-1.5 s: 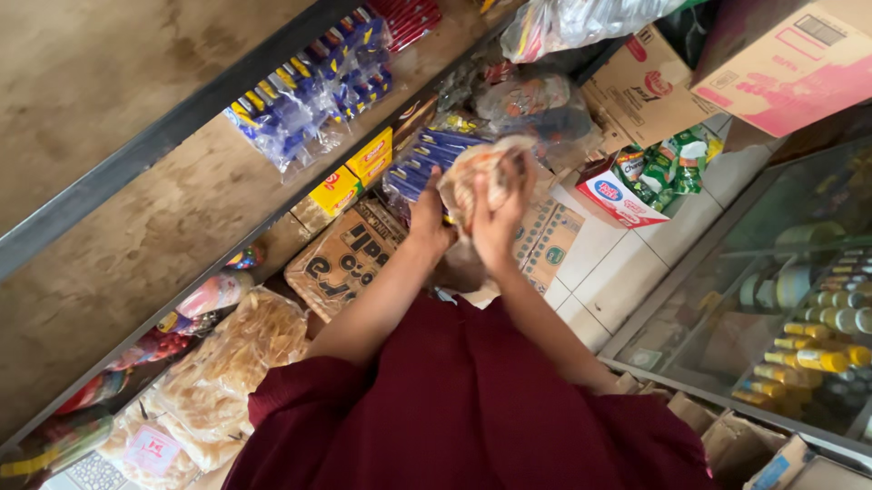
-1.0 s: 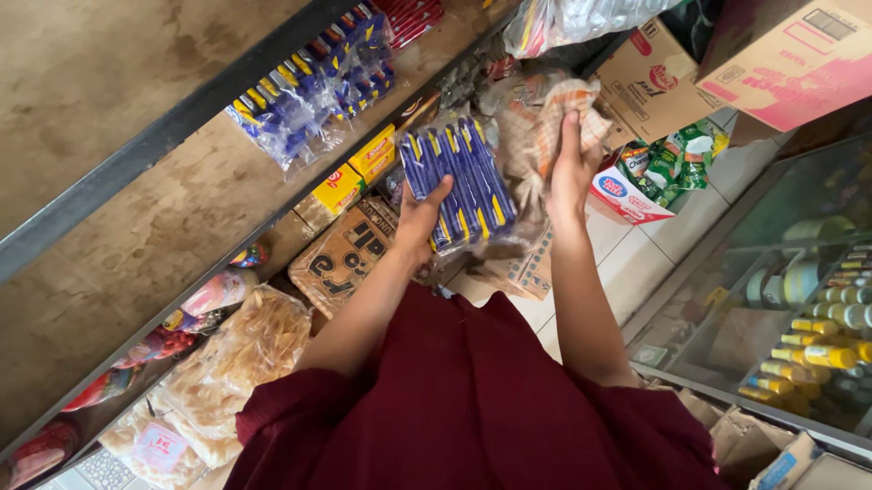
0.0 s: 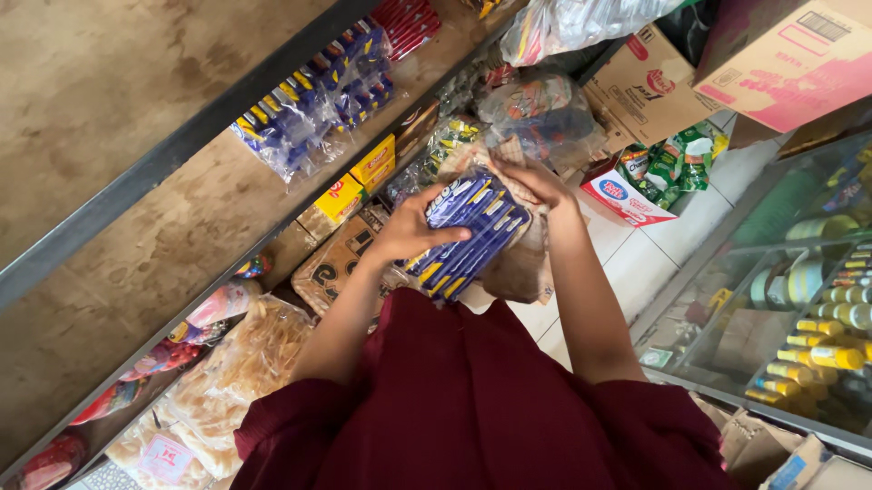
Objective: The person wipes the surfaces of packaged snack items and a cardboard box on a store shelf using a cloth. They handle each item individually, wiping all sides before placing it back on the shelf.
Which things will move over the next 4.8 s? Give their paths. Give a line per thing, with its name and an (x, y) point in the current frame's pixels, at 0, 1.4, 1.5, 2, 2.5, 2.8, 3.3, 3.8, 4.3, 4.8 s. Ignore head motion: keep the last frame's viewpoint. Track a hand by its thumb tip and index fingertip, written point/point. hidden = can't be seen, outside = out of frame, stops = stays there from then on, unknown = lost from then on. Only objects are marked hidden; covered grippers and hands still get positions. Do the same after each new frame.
beige checked cloth: (520, 252) (445, 183) (429, 160) (396, 116) (428, 88) (430, 133) (393, 126) (380, 125) (387, 162) (371, 166)
pack of blue snack bars: (466, 231) (392, 79) (383, 71) (325, 100) (306, 127) (295, 137) (312, 131) stops
left hand: (468, 238)/(466, 203) (387, 81)/(346, 65) (377, 67)/(336, 48) (338, 115)/(311, 75) (308, 159)/(255, 127) (314, 157)/(254, 122) (309, 114)/(290, 97) (306, 99)/(299, 85) (327, 153)/(264, 116) (319, 148)/(274, 140)
right hand: (498, 162)/(485, 159) (451, 103)/(439, 105) (432, 78)/(429, 81) (357, 15)/(363, 5) (406, 56)/(415, 41) (416, 145)/(415, 60) (378, 113)/(394, 20) (360, 104)/(380, 10) (394, 174)/(368, 106) (359, 179)/(346, 90)

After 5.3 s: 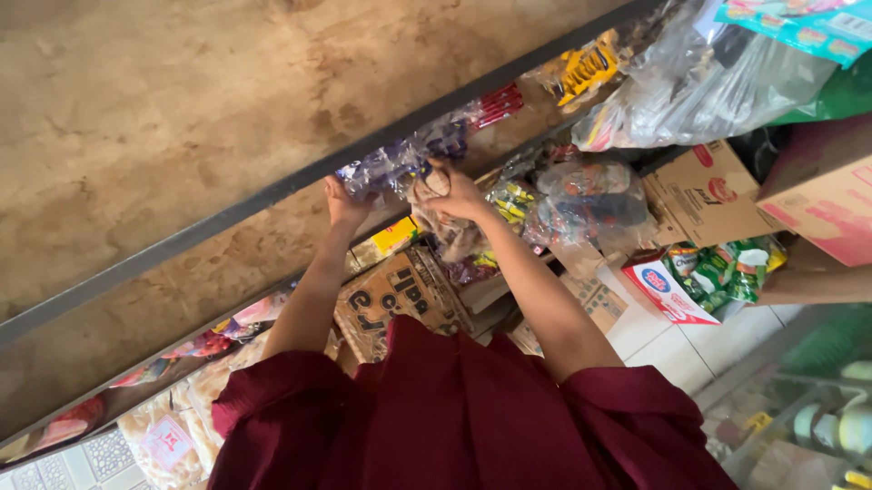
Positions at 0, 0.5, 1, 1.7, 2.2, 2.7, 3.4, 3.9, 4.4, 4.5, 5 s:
beige checked cloth: (441, 220) (415, 302) (429, 302) stops
clear bag of yellow snack bars: (583, 69) (583, 69) (583, 69) (583, 69) (583, 69) (583, 69) (583, 69) (583, 69) (583, 69) (583, 69) (513, 113)
left hand: (387, 182)/(337, 151) (369, 200)/(319, 171) (434, 260)/(450, 246) (422, 179)/(420, 152) (430, 136)/(411, 111) (410, 177)/(407, 115) (411, 176)/(400, 127) (473, 173)/(484, 133) (531, 152)/(503, 129) (525, 128)/(505, 123) (510, 122)/(512, 102)
right hand: (416, 208)/(427, 150) (400, 283)/(410, 260) (456, 257)/(464, 246) (458, 138)/(469, 115) (431, 114)/(456, 62) (434, 148)/(448, 131) (444, 150)/(465, 108) (522, 66)/(510, 83) (523, 59)/(519, 71) (528, 58)/(524, 69) (531, 151)/(527, 154)

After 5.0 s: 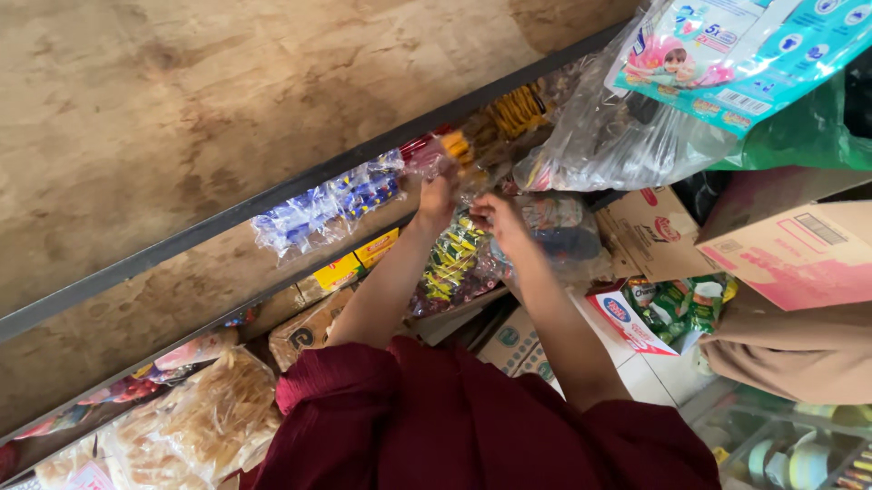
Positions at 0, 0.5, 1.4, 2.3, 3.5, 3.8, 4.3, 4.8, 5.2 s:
beige checked cloth: (354, 352) (354, 352) (354, 352) (354, 352) (354, 352) (354, 352) (354, 352) (368, 349) (368, 337)
clear bag of yellow snack bars: (455, 152) (486, 198) (526, 205) (489, 167) (526, 113) (497, 131) stops
left hand: (454, 159)/(458, 139) (447, 161)/(477, 169) (509, 202)/(472, 167) (492, 160)/(448, 159) (488, 186)/(475, 184) (471, 217)/(468, 216) (393, 298)/(378, 292) (370, 335)/(353, 308) (376, 353)/(350, 311)
right hand: (477, 188)/(474, 190) (538, 183)/(502, 186) (526, 213)/(584, 183) (497, 182)/(486, 177) (531, 98)/(536, 99) (494, 145)/(505, 141) (402, 250)/(420, 210) (392, 308)/(409, 289) (366, 345)/(393, 315)

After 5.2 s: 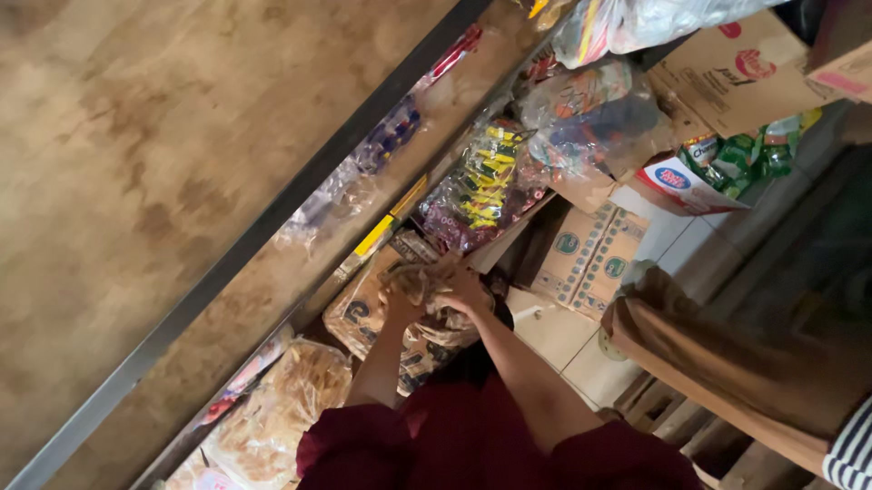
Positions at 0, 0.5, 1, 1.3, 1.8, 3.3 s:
beige checked cloth: (428, 293) (440, 283) (474, 232) (480, 210) (447, 221) (461, 353)
left hand: (434, 298)/(392, 263) (432, 278)/(427, 265) (426, 198)/(430, 181) (392, 189)/(389, 168) (409, 170)/(399, 141) (387, 116)/(403, 72)
right hand: (422, 295)/(439, 256) (434, 304)/(447, 247) (476, 248)/(465, 211) (442, 201)/(409, 138) (431, 181)/(420, 152) (475, 263)/(412, 257)

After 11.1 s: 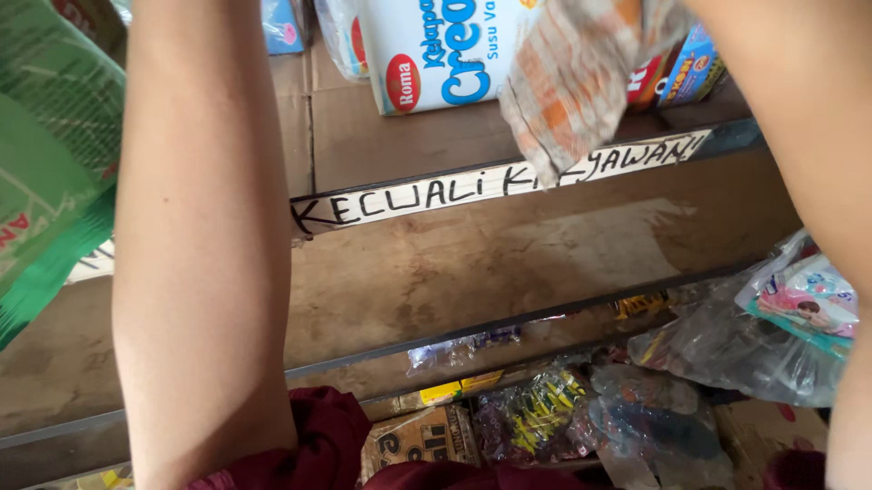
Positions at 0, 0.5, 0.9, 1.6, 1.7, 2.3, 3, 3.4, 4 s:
beige checked cloth: hidden hidden (563, 159) (577, 331) (572, 341) (515, 447) (478, 487) outside (486, 474)

